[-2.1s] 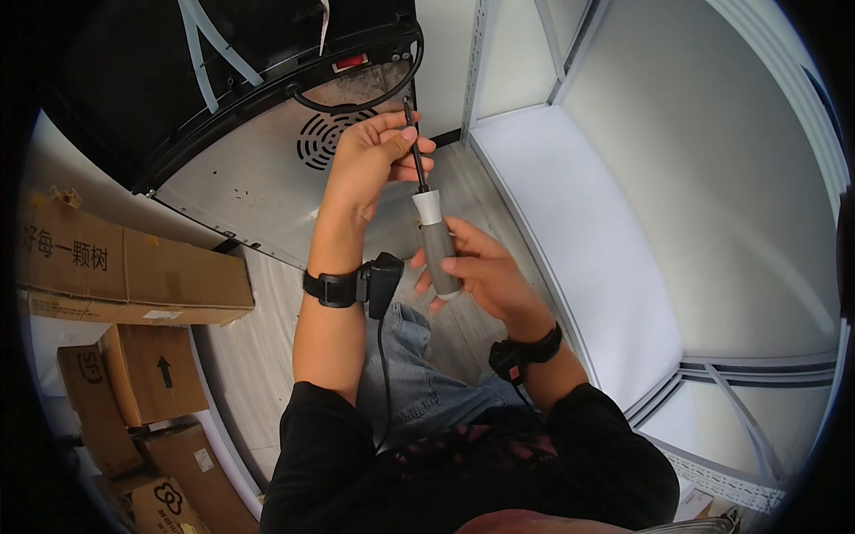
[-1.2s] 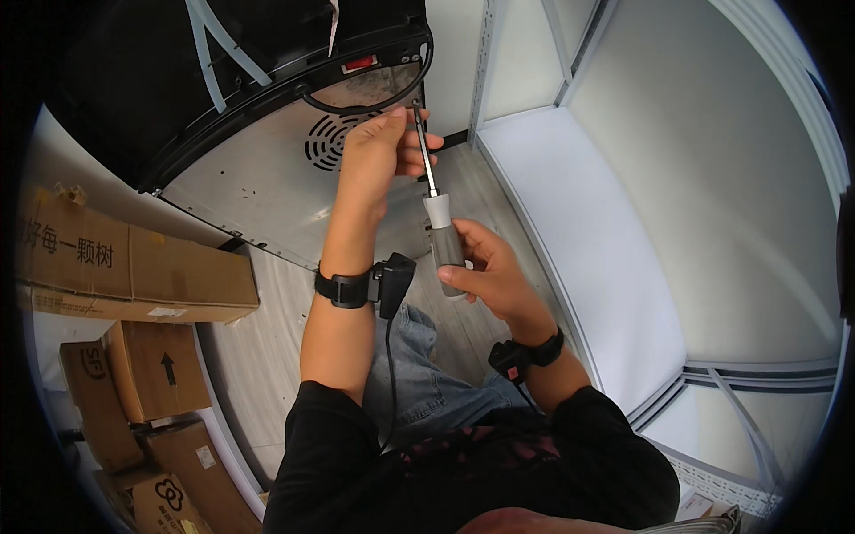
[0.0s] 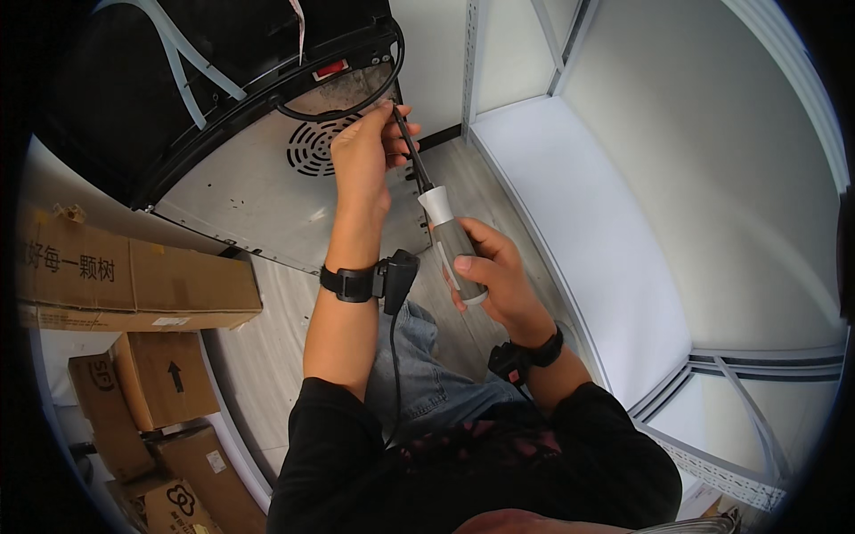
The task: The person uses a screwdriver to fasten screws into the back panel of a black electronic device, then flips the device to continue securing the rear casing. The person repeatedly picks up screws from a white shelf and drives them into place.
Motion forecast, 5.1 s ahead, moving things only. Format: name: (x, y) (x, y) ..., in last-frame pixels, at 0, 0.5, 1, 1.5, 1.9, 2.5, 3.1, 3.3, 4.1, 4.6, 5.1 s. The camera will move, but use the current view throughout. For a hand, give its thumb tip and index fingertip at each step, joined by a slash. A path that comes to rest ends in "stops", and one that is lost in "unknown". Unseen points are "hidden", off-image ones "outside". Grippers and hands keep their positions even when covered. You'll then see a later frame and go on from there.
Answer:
screwdriver with gray and white handle: (434, 204) (433, 205) (439, 216) (535, 250) (577, 268) (610, 289) (607, 283) (578, 257) (432, 237) (430, 222) (425, 213)
small metal screw: hidden hidden hidden hidden hidden (652, 215) (616, 256) stops
left hand: (385, 105)/(405, 112) (392, 98)/(407, 108) (394, 107)/(410, 121) (516, 153)/(520, 158) (576, 204)/(574, 206) (613, 241)/(612, 241) (607, 236)/(605, 233) (577, 210)/(577, 214) (390, 160)/(404, 156) (393, 146)/(406, 145) (402, 154)/(410, 152)
right hand: (457, 259)/(435, 227) (440, 265)/(442, 219) (449, 275)/(449, 228) (545, 291)/(538, 260) (580, 278)/(575, 276) (608, 294)/(602, 294) (606, 289)/(599, 289) (581, 267)/(572, 267) (455, 270)/(448, 240) (455, 253)/(441, 231) (432, 250)/(442, 222)

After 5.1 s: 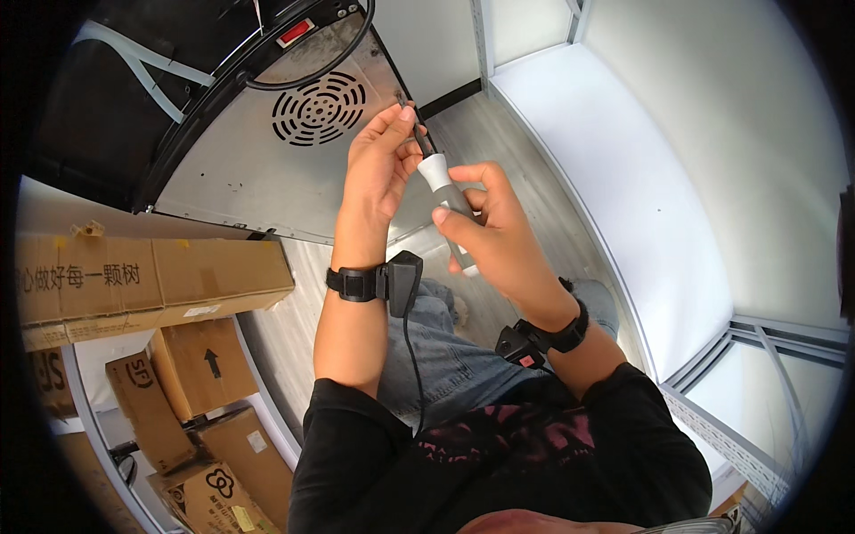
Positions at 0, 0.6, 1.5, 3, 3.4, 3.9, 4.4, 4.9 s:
screwdriver with gray and white handle: (434, 171) (443, 180) (440, 187) (449, 183) (446, 186) (442, 188) (449, 198) (586, 232)
small metal screw: (398, 93) (395, 97) (399, 95) (397, 96) (397, 96) (400, 96) (507, 132) (577, 166)
left hand: (403, 111)/(414, 108) (412, 107)/(420, 104) (414, 107)/(419, 105) (410, 107)/(417, 107) (415, 108)/(416, 108) (397, 98)/(413, 103) (400, 108)/(411, 111) (554, 159)/(558, 162)
right hand: (441, 212)/(453, 179) (449, 241)/(462, 180) (454, 238)/(448, 198) (482, 220)/(448, 204) (458, 228)/(451, 198) (447, 239)/(447, 214) (468, 241)/(452, 221) (598, 248)/(590, 241)

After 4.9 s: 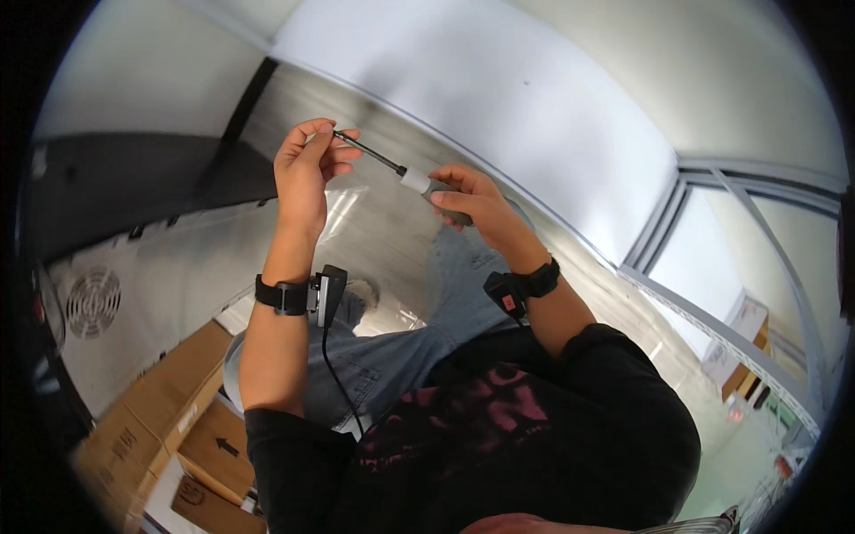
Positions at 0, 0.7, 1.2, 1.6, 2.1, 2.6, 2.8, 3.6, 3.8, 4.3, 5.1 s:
screwdriver with gray and white handle: (415, 180) (541, 154) (547, 163) (472, 144) (298, 246) (241, 250) (240, 247) (243, 246) (243, 244) (234, 241) (242, 243)
small metal screw: (333, 131) (513, 95) (527, 97) stops
left hand: (325, 126)/(334, 123) (507, 99)/(505, 100) (510, 100)/(510, 93) (421, 101)/(432, 102) (228, 211)/(244, 198) (184, 207)/(196, 193) (184, 205)/(195, 191) (186, 205)/(195, 192) (186, 205)/(196, 191) (185, 197)/(194, 192) (190, 195)/(195, 185)
right hand: (436, 195)/(430, 185) (547, 165)/(543, 168) (554, 174)/(548, 175) (485, 156)/(479, 158) (330, 265)/(314, 249) (266, 287)/(257, 255) (267, 282)/(256, 253) (274, 270)/(260, 250) (274, 267)/(260, 249) (254, 278)/(249, 247) (264, 290)/(262, 242)

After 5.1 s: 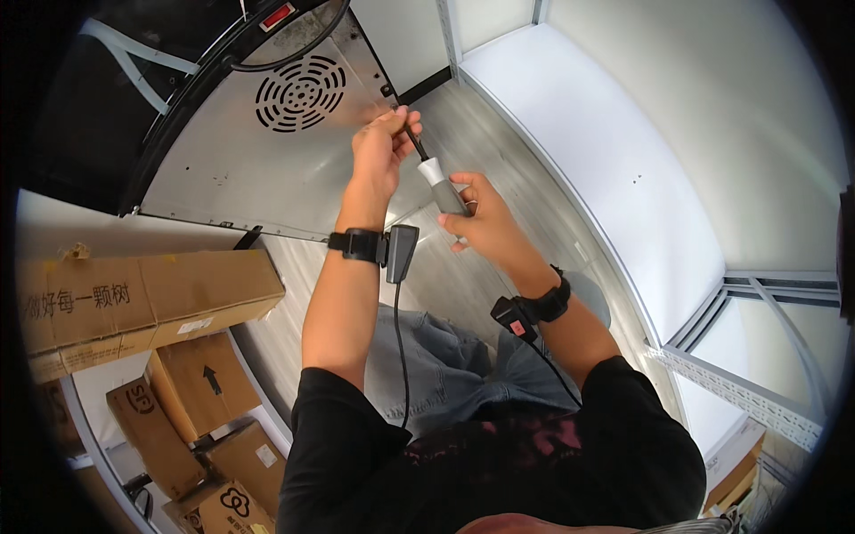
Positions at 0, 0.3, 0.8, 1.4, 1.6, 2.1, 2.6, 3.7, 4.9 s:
screwdriver with gray and white handle: (432, 171) (433, 183) (431, 181) (423, 182) (423, 181) (429, 180) (431, 184) (618, 176) (630, 203)
small metal screw: hidden (396, 107) (390, 106) (389, 106) (391, 107) (389, 105) (392, 109) (587, 132) (628, 184)
left hand: (401, 110)/(406, 108) (411, 118)/(413, 111) (402, 116)/(405, 113) (390, 119)/(396, 117) (392, 118)/(397, 114) (395, 115)/(400, 111) (395, 119)/(398, 113) (577, 127)/(578, 130) (583, 171)/(583, 166)
right hand: (443, 212)/(449, 179) (436, 224)/(438, 199) (432, 225)/(440, 210) (451, 223)/(434, 202) (446, 233)/(433, 209) (447, 229)/(438, 209) (452, 232)/(441, 203) (627, 190)/(624, 190) (632, 214)/(628, 216)

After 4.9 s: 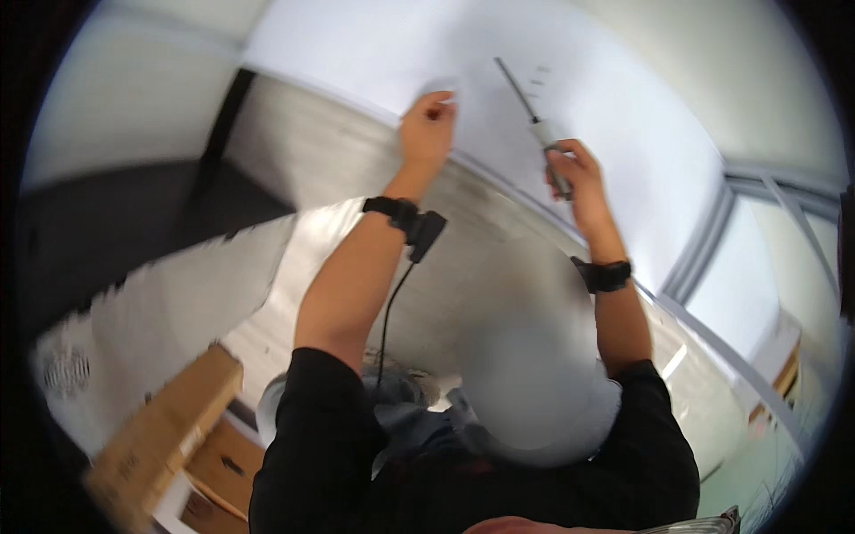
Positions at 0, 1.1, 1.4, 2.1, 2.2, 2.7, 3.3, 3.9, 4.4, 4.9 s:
screwdriver with gray and white handle: (542, 133) (234, 297) (228, 297) (223, 295) (226, 295) (233, 291) stops
small metal screw: hidden (165, 241) (165, 241) (157, 256) (158, 254) (162, 248) (153, 263) (148, 272) (143, 282) (140, 295)
left hand: (451, 107)/(450, 98) (177, 251)/(189, 232) (169, 253)/(178, 230) (167, 251)/(179, 232) (170, 249)/(180, 232) (177, 246)/(183, 230) (182, 245)/(187, 229) (182, 247)/(188, 229) (181, 248)/(186, 230) (165, 251)/(182, 234)
right hand: (550, 153)/(547, 155) (250, 326)/(245, 295) (248, 324)/(240, 296) (240, 332)/(237, 295) (247, 333)/(243, 292) (257, 327)/(256, 287) (258, 333)/(254, 290) (261, 333)/(256, 294) (261, 336)/(258, 298) (265, 335)/(260, 290)

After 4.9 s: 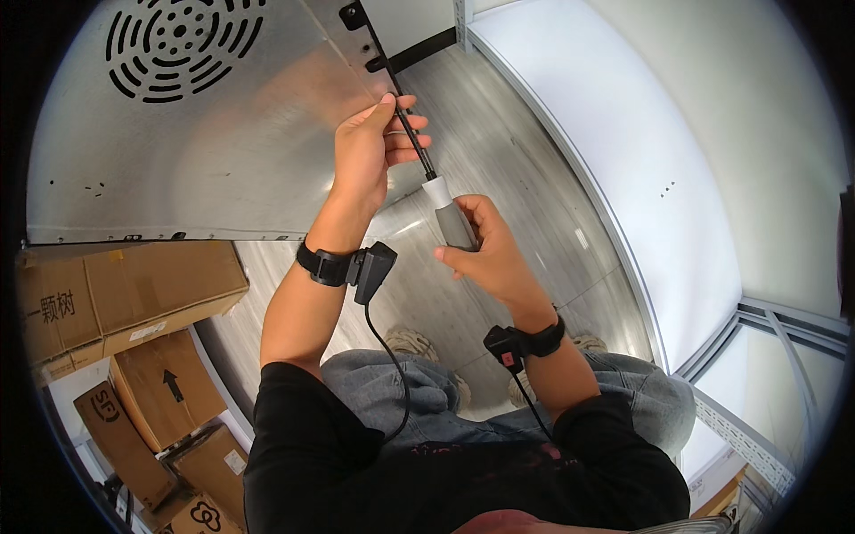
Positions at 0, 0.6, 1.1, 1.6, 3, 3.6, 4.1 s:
screwdriver with gray and white handle: (437, 192) (549, 216) (615, 277) (616, 276) (457, 212) (447, 206) (446, 203)
small metal screw: (394, 96) (585, 140) (658, 196) (657, 193) (665, 197) stops
left hand: (388, 99)/(412, 103) (550, 130)/(558, 136) (638, 192)/(639, 191) (636, 190)/(638, 185) (419, 144)/(437, 140) (410, 140)/(426, 133) (410, 139)/(427, 133)
right hand: (439, 251)/(448, 209) (550, 255)/(547, 227) (599, 296)/(605, 281) (599, 293)/(607, 280) (472, 246)/(467, 225) (465, 241)/(457, 223) (471, 234)/(456, 223)

